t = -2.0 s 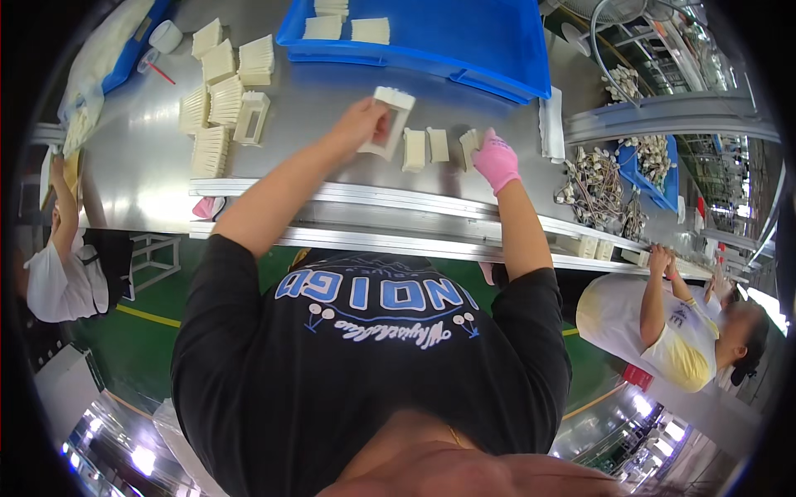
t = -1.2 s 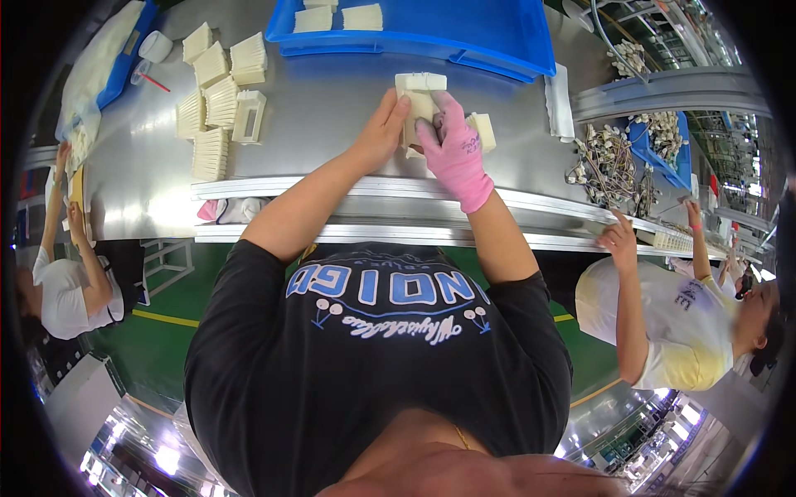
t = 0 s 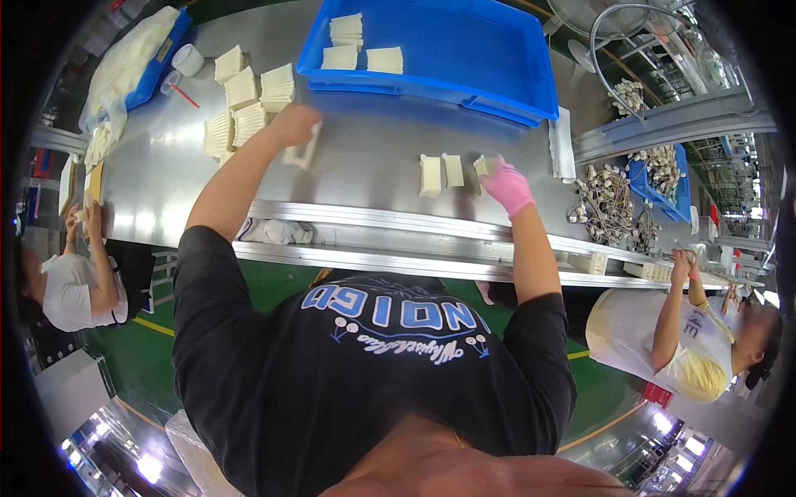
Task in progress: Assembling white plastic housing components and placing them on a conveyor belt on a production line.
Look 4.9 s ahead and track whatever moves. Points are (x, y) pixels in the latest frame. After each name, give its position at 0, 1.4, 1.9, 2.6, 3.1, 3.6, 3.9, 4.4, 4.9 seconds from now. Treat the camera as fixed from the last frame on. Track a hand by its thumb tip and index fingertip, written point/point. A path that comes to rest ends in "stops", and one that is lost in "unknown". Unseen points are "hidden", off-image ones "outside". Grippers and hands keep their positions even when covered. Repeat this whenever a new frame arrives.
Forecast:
white plastic housing frame: (302, 142) (438, 157) (472, 222) hidden hidden hidden hidden hidden hidden
white plastic cover plate: (483, 173) (430, 163) hidden hidden hidden hidden hidden hidden hidden
white basket of housings: hidden hidden hidden (200, 453) (204, 461) outside (250, 492) (236, 482) (214, 443)
metal cart: hidden hidden hidden (229, 381) (232, 374) (284, 466) (290, 471) (282, 472) (262, 449)
left hand: (303, 131)/(311, 125) (433, 152)/(438, 150) (449, 162)/(469, 179) (391, 163)/(421, 166) (191, 415)/(188, 430) (234, 419)/(237, 417) (237, 421)/(239, 416) (230, 400)/(232, 395) (232, 359)/(232, 354)
right hand: (487, 175)/(499, 158) (440, 178)/(439, 149) (491, 217)/(489, 186) (358, 163)/(336, 145) (235, 266)/(220, 269) (205, 424)/(194, 421) (201, 411)/(197, 403) (199, 393)/(197, 384) (195, 336)/(165, 308)

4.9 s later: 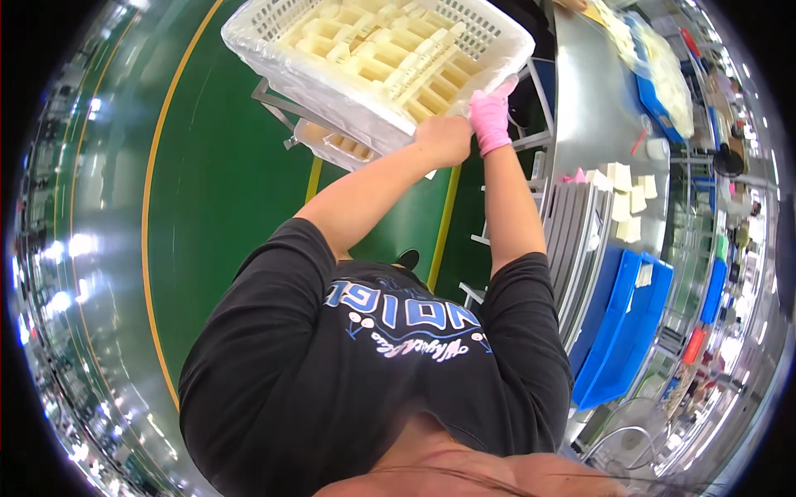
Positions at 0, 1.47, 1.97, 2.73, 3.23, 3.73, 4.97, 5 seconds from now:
white basket of housings: (379, 68) (466, 123) (445, 141) (467, 121) (448, 115) (428, 124) (438, 127) (437, 128)
metal cart: (321, 130) (356, 78) hidden hidden (473, 209) hidden hidden hidden
left hand: (458, 140)/(455, 136) (448, 207)/(444, 195) (379, 224)/(385, 209) (337, 120)/(338, 119) (369, 145)/(367, 134) (355, 164)/(363, 157) (374, 104)/(386, 106) (373, 103)/(385, 106)
right hand: (476, 96)/(517, 78) (466, 185)/(456, 174) (411, 228)/(403, 214) (508, 203)/(518, 188) (558, 173)/(550, 157) unknown

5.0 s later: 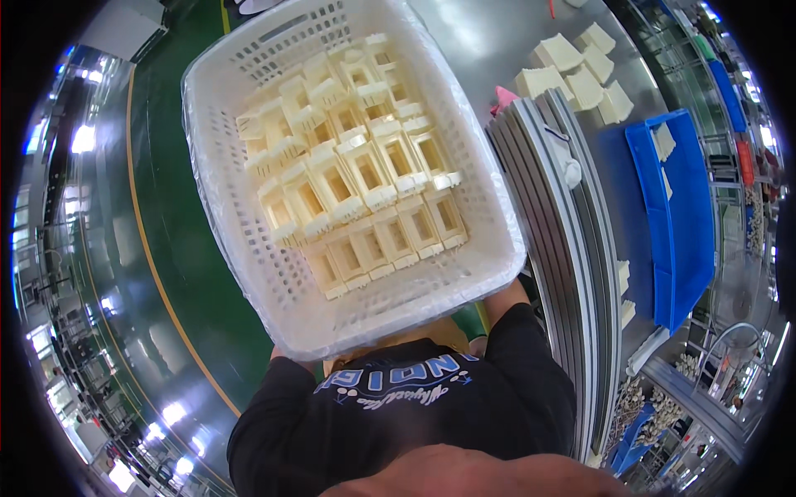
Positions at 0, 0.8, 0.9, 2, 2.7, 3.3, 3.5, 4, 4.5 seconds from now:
row of white plastic housings: (354, 178) (354, 178) (354, 178) (356, 170) (358, 172) (351, 168) (342, 161) (610, 124) (634, 190)
left hand: (274, 212)/(289, 200) (258, 211)/(256, 198) (279, 190)/(280, 183) (320, 168)/(322, 177) (332, 167)/(310, 175) (320, 158)/(308, 168) (299, 148)/(275, 138) (546, 29)/(512, 1) (630, 150)/(602, 123)

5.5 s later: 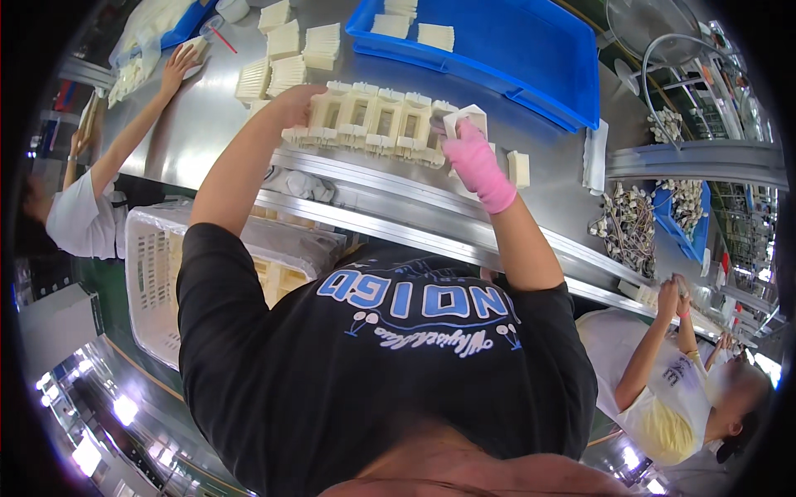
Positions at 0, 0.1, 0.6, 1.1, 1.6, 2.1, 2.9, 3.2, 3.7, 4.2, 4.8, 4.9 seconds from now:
white plastic housing frame: (466, 128) (456, 139) (431, 121) (451, 129) (475, 135) (475, 138) (493, 189) hidden hidden hidden hidden hidden
white plastic cover plate: hidden hidden hidden (508, 147) (475, 139) (473, 141) (492, 191) hidden hidden hidden hidden hidden
white plastic housing frame: hidden hidden hidden hidden hidden hidden (444, 127) (436, 130) (457, 104) (483, 137) (493, 136) (493, 139)
white plastic cover plate: hidden hidden hidden hidden hidden hidden hidden hidden (508, 159) (490, 154) (487, 139) (483, 140)
left hand: (326, 87)/(328, 99) (339, 81)/(332, 80) (432, 109)/(438, 104) (453, 113)/(457, 117) (468, 122)/(472, 112) (466, 118)/(474, 116) (496, 194)/(497, 199) (422, 124)/(439, 127) (436, 102)/(439, 93) (475, 122)/(475, 126) (474, 119)/(483, 117) (474, 120)/(483, 118)
right hand: (441, 139)/(441, 130) (438, 153)/(435, 139) (499, 148)/(506, 127) (511, 151)/(513, 152) (475, 150)/(493, 126) (475, 151)/(492, 120) (526, 185)/(531, 132) (561, 231)/(574, 224) (505, 165)/(516, 153) (498, 149)/(497, 154) (487, 146)/(509, 128) (485, 149)/(504, 125)

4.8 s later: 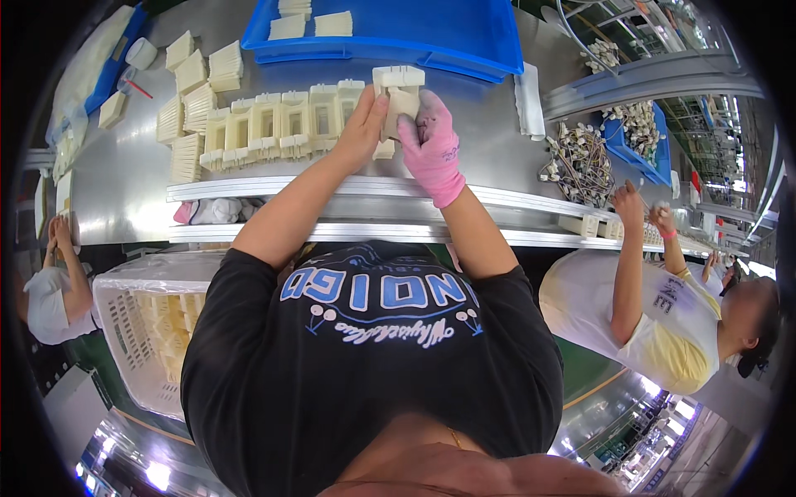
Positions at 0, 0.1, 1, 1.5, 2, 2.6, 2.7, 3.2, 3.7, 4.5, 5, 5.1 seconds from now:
white plastic housing frame: (351, 106) (351, 106) (356, 108) (356, 73) (399, 116) (393, 120) (401, 128) hidden hidden hidden hidden hidden
white plastic cover plate: hidden hidden hidden (442, 131) (400, 123) (392, 125) (400, 133) hidden hidden hidden hidden hidden
white plastic housing frame: hidden hidden hidden hidden (321, 116) (321, 116) (321, 116) (325, 115) (346, 79) (398, 112) (403, 123) (402, 128)
white plastic cover plate: hidden hidden hidden hidden hidden hidden hidden (445, 137) (442, 134) (401, 116) (402, 128) (401, 131)
left hand: (382, 96)/(394, 92) (383, 98)/(394, 93) (348, 94)/(349, 72) (350, 61)/(355, 57) (392, 108)/(395, 107) (395, 113)/(399, 108) (404, 122)/(406, 115) (341, 98)/(340, 77) (346, 62)/(352, 47) (385, 102)/(392, 98) (404, 117)/(410, 113) (410, 124)/(416, 125)
right hand: (402, 120)/(421, 96) (401, 124)/(415, 94) (501, 185)/(509, 169) (440, 132)/(450, 123) (403, 120)/(410, 111) (407, 130)/(408, 98) (428, 120)/(433, 86) (499, 197)/(511, 182) (437, 139)/(448, 126) (399, 125)/(418, 98) (423, 128)/(427, 97) (435, 122)/(448, 87)

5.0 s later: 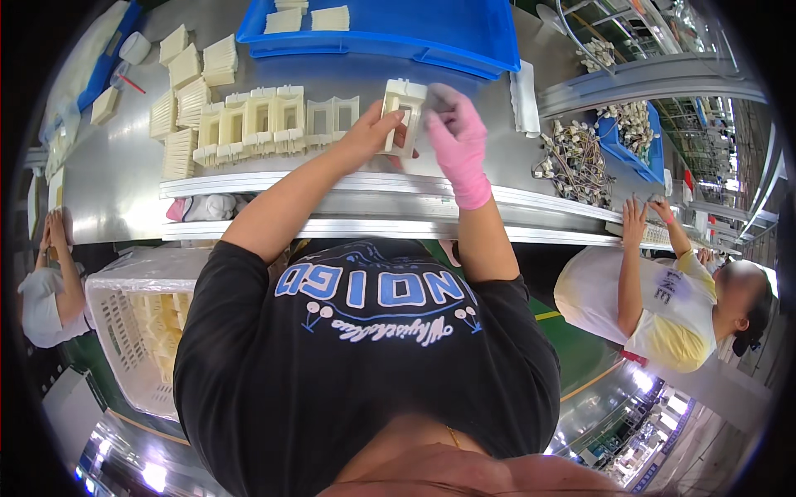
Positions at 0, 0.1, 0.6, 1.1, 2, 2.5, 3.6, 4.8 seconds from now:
white plastic housing frame: (346, 118) (346, 118) (345, 127) (360, 121) (401, 108) (397, 105) (417, 160) hidden
white plastic cover plate: hidden hidden (403, 126) (403, 126) (404, 109) (398, 107) (417, 161) hidden
white plastic housing frame: (320, 123) (320, 123) (320, 123) (320, 123) (320, 123) (320, 123) (320, 123) (367, 75)
white plastic cover plate: hidden hidden hidden hidden hidden hidden (383, 117) (425, 126)
left hand: (402, 112)/(407, 109) (408, 119)/(414, 121) (356, 111)/(363, 111) (356, 115)/(359, 114) (390, 93)/(397, 94) (385, 87)/(398, 87) (419, 147)/(423, 151) (364, 80)/(366, 75)
right hand: (422, 123)/(426, 93) (434, 118)/(447, 83) (505, 183)/(520, 172) (402, 135)/(414, 117) (406, 118)/(420, 97) (403, 118)/(419, 88) (441, 148)/(441, 96) (419, 133)/(430, 113)

